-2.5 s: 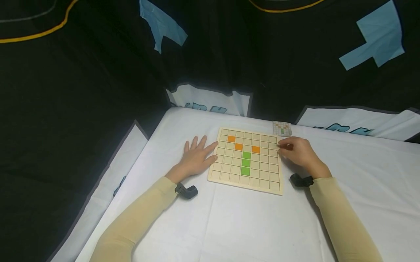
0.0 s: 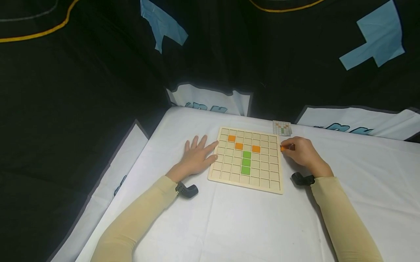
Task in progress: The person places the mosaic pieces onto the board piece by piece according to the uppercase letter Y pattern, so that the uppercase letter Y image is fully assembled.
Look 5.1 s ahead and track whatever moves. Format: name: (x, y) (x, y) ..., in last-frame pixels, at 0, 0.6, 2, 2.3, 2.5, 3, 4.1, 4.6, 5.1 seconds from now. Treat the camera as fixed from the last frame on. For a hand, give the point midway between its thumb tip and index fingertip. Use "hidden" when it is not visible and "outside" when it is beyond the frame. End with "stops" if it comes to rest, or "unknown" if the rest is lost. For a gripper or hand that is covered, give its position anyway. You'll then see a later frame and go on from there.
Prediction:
orange square mosaic tile: (283, 148) (281, 148) (264, 144) stops
right hand: (276, 148) (274, 147) (257, 142) (257, 142) (257, 142) (258, 142) (259, 142) (264, 142) (265, 143)

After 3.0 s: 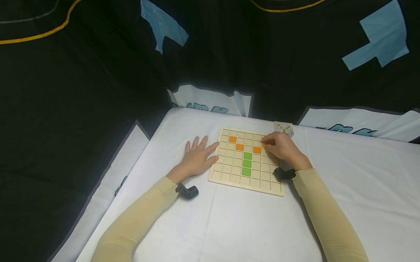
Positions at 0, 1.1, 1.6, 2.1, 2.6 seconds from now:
right hand: (259, 143) (260, 143) (265, 143) (266, 144) (272, 147)

